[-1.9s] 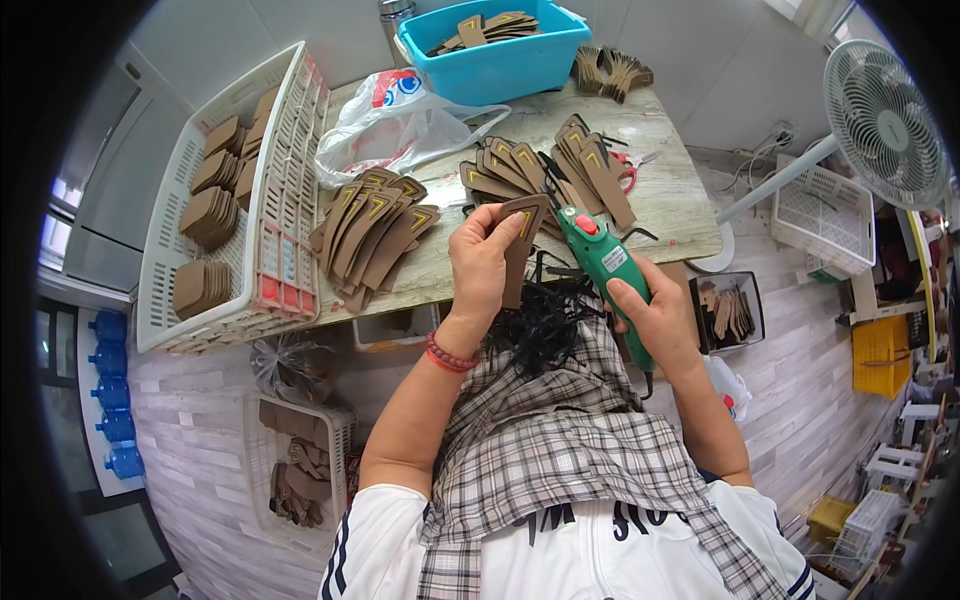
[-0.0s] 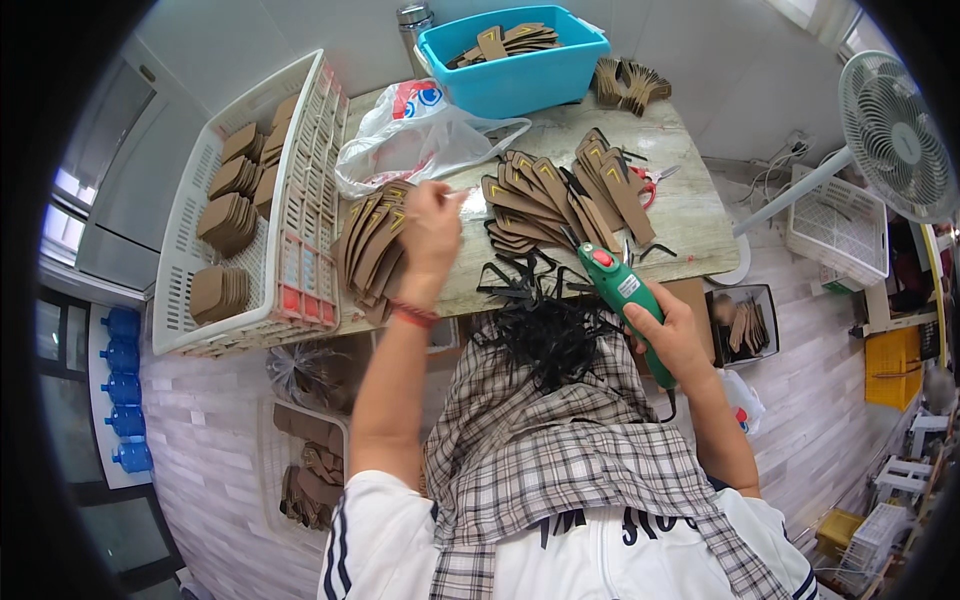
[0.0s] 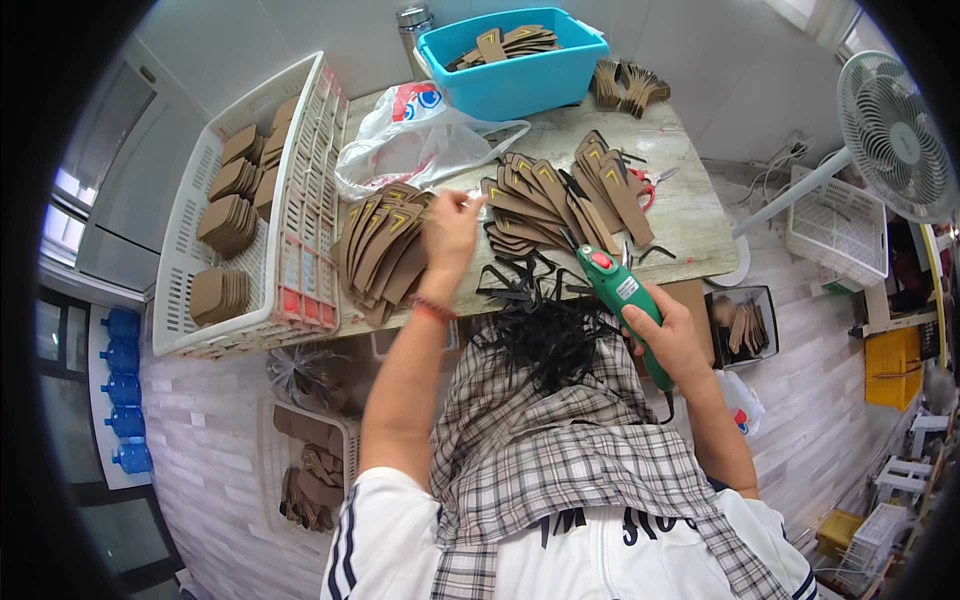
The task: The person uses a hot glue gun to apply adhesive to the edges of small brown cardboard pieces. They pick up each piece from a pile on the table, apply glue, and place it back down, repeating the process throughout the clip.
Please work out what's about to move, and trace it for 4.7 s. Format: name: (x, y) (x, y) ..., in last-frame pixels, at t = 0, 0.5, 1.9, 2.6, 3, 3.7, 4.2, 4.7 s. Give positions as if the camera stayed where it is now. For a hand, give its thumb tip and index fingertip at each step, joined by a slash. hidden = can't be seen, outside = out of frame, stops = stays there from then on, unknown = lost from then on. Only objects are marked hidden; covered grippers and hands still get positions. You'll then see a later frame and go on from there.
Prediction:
green electric cutting tool: (622, 294) (613, 279) (623, 283) (626, 290) (624, 299) (607, 296) (606, 311) (618, 324)
brown piece with yellow chevron: hidden (503, 203) (539, 261) (522, 251) (527, 258) (403, 216) (514, 269) (512, 264)
left hand: (481, 193)/(465, 203) (480, 188)/(477, 183) (542, 234)/(545, 232) (531, 239)/(533, 236) (531, 254)/(531, 249) (417, 217)/(421, 217) (524, 264)/(522, 260) (527, 257)/(524, 257)
right hand: (628, 309)/(627, 295) (614, 300)/(614, 280) (625, 302)/(625, 281) (630, 312)/(631, 284) (629, 324)/(629, 292) (610, 315)/(607, 292) (613, 332)/(611, 306) (622, 345)/(623, 318)

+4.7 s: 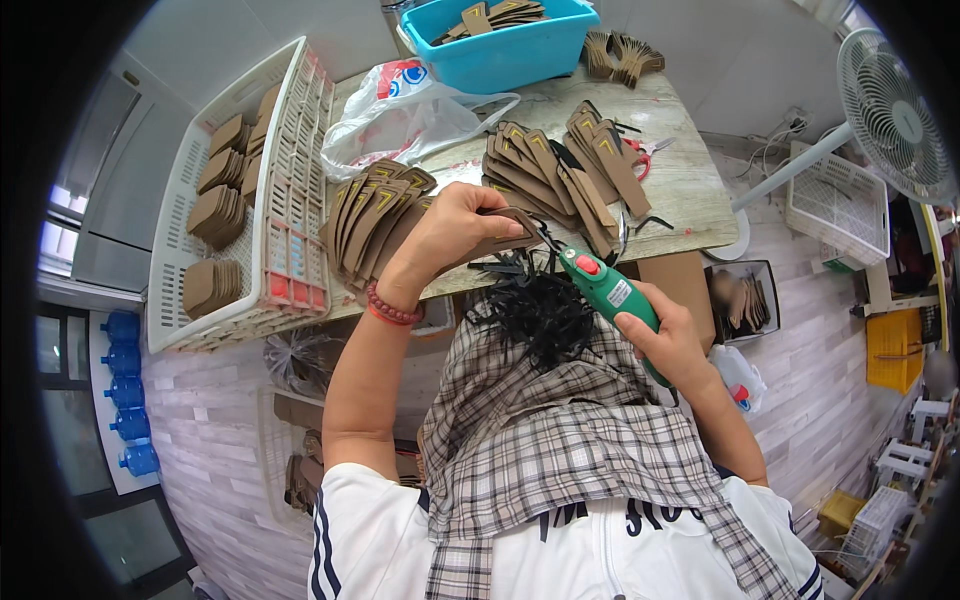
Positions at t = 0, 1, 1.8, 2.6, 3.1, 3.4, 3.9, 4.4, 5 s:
green electric cutting tool: (614, 297) (623, 279) (618, 279) (615, 248) (626, 244) (629, 250) (627, 261) (620, 272) (609, 280)
brown piece with yellow chevron: (501, 237) (353, 202) hidden hidden hidden hidden hidden hidden hidden
brown piece with yellow chevron: hidden hidden (521, 171) (549, 189) (578, 222) (552, 230) (526, 220) (517, 227) (504, 237)
left hand: (516, 229)/(514, 230) (375, 174)/(372, 163) (497, 152)/(490, 154) (529, 167)/(516, 169) (560, 201)/(553, 199) (546, 207)/(545, 202) (526, 201)/(531, 198) (516, 214)/(517, 213) (506, 222)/(507, 224)
right hand: (618, 318)/(619, 290) (625, 298)/(625, 276) (619, 294)/(620, 275) (615, 267)/(618, 248) (624, 264)/(625, 243) (629, 271)/(629, 248) (631, 283)/(632, 256) (627, 298)/(627, 265) (615, 302)/(617, 270)

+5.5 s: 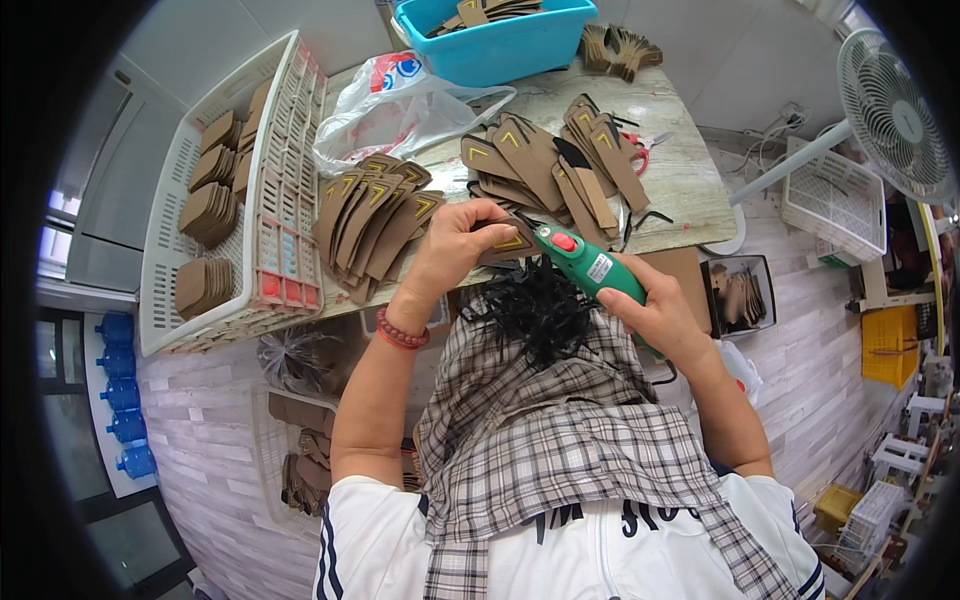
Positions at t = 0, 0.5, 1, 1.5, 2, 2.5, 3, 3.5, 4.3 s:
green electric cutting tool: (594, 270) (607, 271) (614, 257) (607, 252) (617, 250) (629, 247) (630, 258) (621, 275) (619, 258)
brown piece with yellow chevron: (504, 243) (406, 223) (326, 212) (326, 212) (326, 212) (326, 212) (326, 212) (326, 212) hidden
brown piece with yellow chevron: hidden hidden (537, 167) (537, 200) (561, 213) (560, 243) (522, 230) (510, 235) hidden
left hand: (512, 230)/(511, 232) (386, 163)/(370, 143) (521, 156)/(503, 140) (514, 175)/(519, 175) (542, 190)/(546, 190) (551, 210)/(556, 209) (528, 212)/(531, 208) (516, 232)/(516, 225) (373, 163)/(358, 146)
right hand: (601, 296)/(601, 266) (601, 305)/(614, 252) (611, 284)/(631, 249) (602, 283)/(616, 252) (613, 279)/(623, 248) (624, 277)/(634, 247) (630, 293)/(636, 254) (627, 314)/(628, 266) (618, 287)/(625, 258)

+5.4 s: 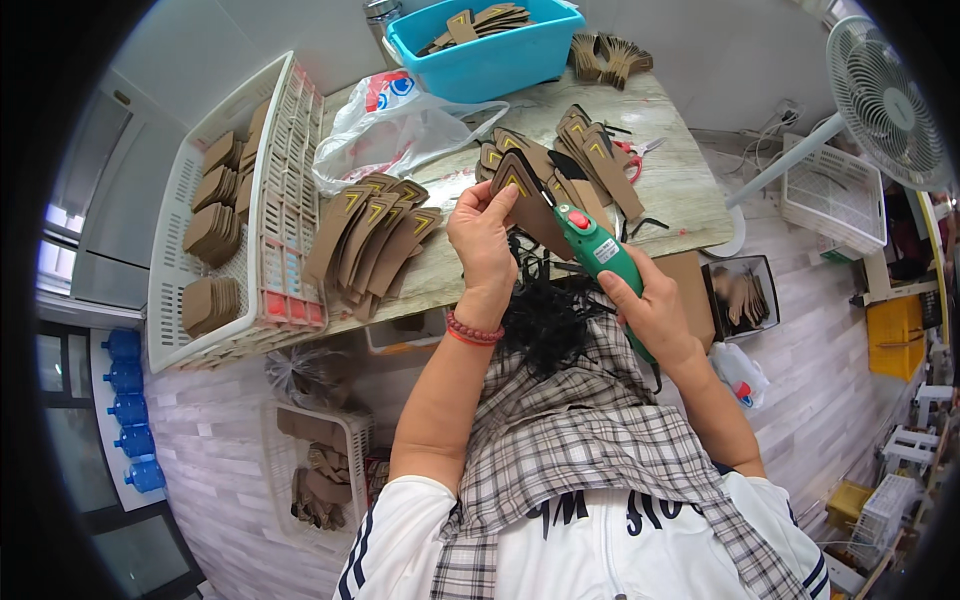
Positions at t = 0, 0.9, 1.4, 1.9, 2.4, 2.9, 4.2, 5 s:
green electric cutting tool: (602, 255) (603, 251) (612, 259) (615, 266) (611, 271) (605, 269) (605, 248) (621, 240)
brown piece with yellow chevron: (531, 207) (561, 245) (529, 251) (508, 241) (512, 250) (335, 222) (309, 239) (309, 239)
brown piece with yellow chevron: hidden hidden hidden hidden hidden hidden (537, 193) (574, 238)
left hand: (509, 185)/(501, 181) (541, 214)/(536, 210) (533, 220)/(532, 215) (524, 222)/(523, 221) (527, 244)/(527, 241) (363, 182)/(348, 165) (510, 172)/(503, 171) (553, 205)/(550, 201)
right hand: (603, 277)/(610, 257) (606, 272)/(612, 249) (614, 281)/(617, 255) (620, 291)/(622, 261) (621, 300)/(620, 261) (610, 290)/(615, 258) (604, 273)/(614, 252) (619, 263)/(624, 246)

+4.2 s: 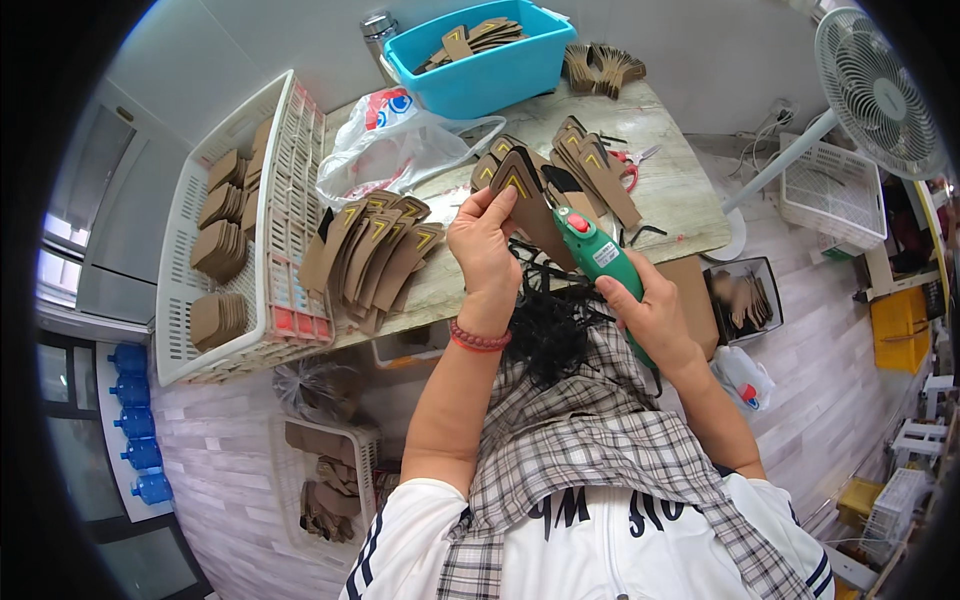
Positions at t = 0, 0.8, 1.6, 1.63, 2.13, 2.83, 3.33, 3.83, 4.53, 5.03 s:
green electric cutting tool: (602, 258) (616, 250) (615, 271) (615, 271) (608, 272) (609, 276) (593, 249) (592, 255) (605, 252) (614, 260)
brown piece with yellow chevron: (533, 207) (569, 249) (508, 245) (508, 245) (515, 264) (332, 260) stops
brown piece with yellow chevron: hidden (496, 193) (496, 193) (496, 193) (496, 193) (496, 193) (510, 196) (525, 221) (538, 253) (509, 244)
left hand: (507, 187)/(500, 186) (550, 218)/(547, 214) (513, 226)/(514, 223) (513, 227)/(514, 225) (526, 250)/(526, 246) (493, 189)/(470, 165) (502, 190)/(494, 186) (513, 197)/(516, 195) (532, 225)/(535, 224) (518, 219)/(523, 217)
right hand: (601, 283)/(610, 262) (615, 272)/(621, 256) (619, 297)/(623, 269) (619, 298)/(623, 269) (616, 305)/(617, 264) (611, 296)/(618, 279) (594, 271)/(603, 255) (591, 279)/(599, 261) (604, 275)/(611, 256) (614, 285)/(619, 259)

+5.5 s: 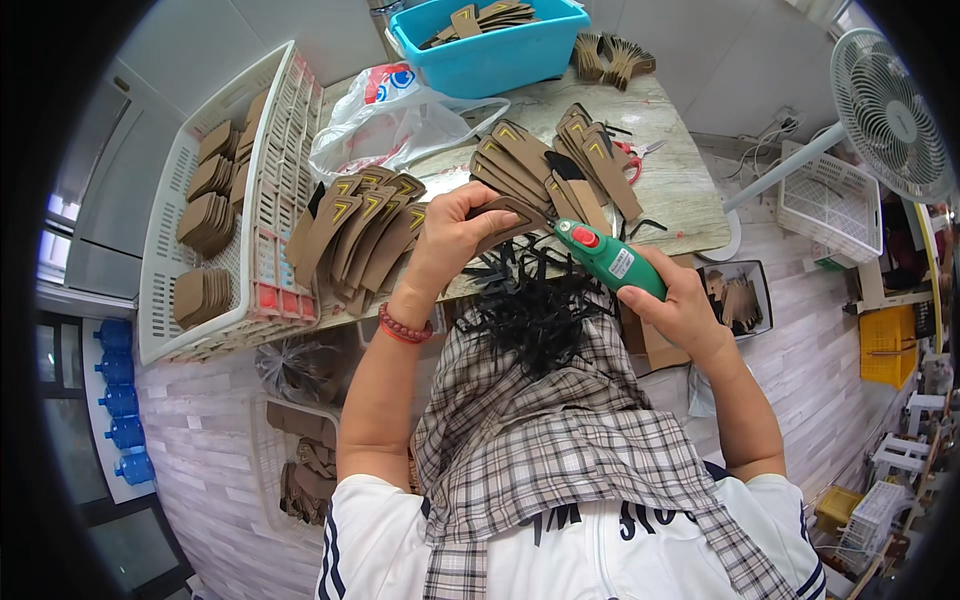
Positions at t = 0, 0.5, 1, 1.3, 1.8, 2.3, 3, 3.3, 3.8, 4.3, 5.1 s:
green electric cutting tool: (615, 264) (591, 256) (608, 269) (602, 272) (578, 239) (591, 240) (604, 233) (612, 243) (615, 257) (600, 259) (605, 258)
brown piece with yellow chevron: (506, 225) (486, 217) (314, 223) (314, 223) (314, 223) (314, 223) (314, 223) (314, 223) (314, 223) (314, 223) hidden
brown piece with yellow chevron: hidden hidden hidden (505, 187) (457, 178) (526, 197) (552, 235) (516, 224) (511, 212) (511, 237) (304, 222)
left hand: (510, 218)/(511, 213) (478, 226)/(483, 222) (478, 174)/(460, 171) (488, 170)/(471, 170) (434, 160)/(429, 152) (505, 176)/(500, 173) (532, 208)/(531, 204) (514, 194)/(517, 188) (512, 192)/(514, 196) (514, 221)/(513, 221) (497, 185)/(483, 184)
right hand: (621, 295)/(624, 258) (595, 285)/(599, 251) (611, 290)/(615, 272) (604, 293)/(609, 275) (580, 265)/(589, 242) (593, 267)/(600, 247) (603, 260)/(610, 239) (611, 268)/(618, 247) (616, 283)/(624, 254) (607, 289)/(613, 253) (608, 277)/(610, 264)

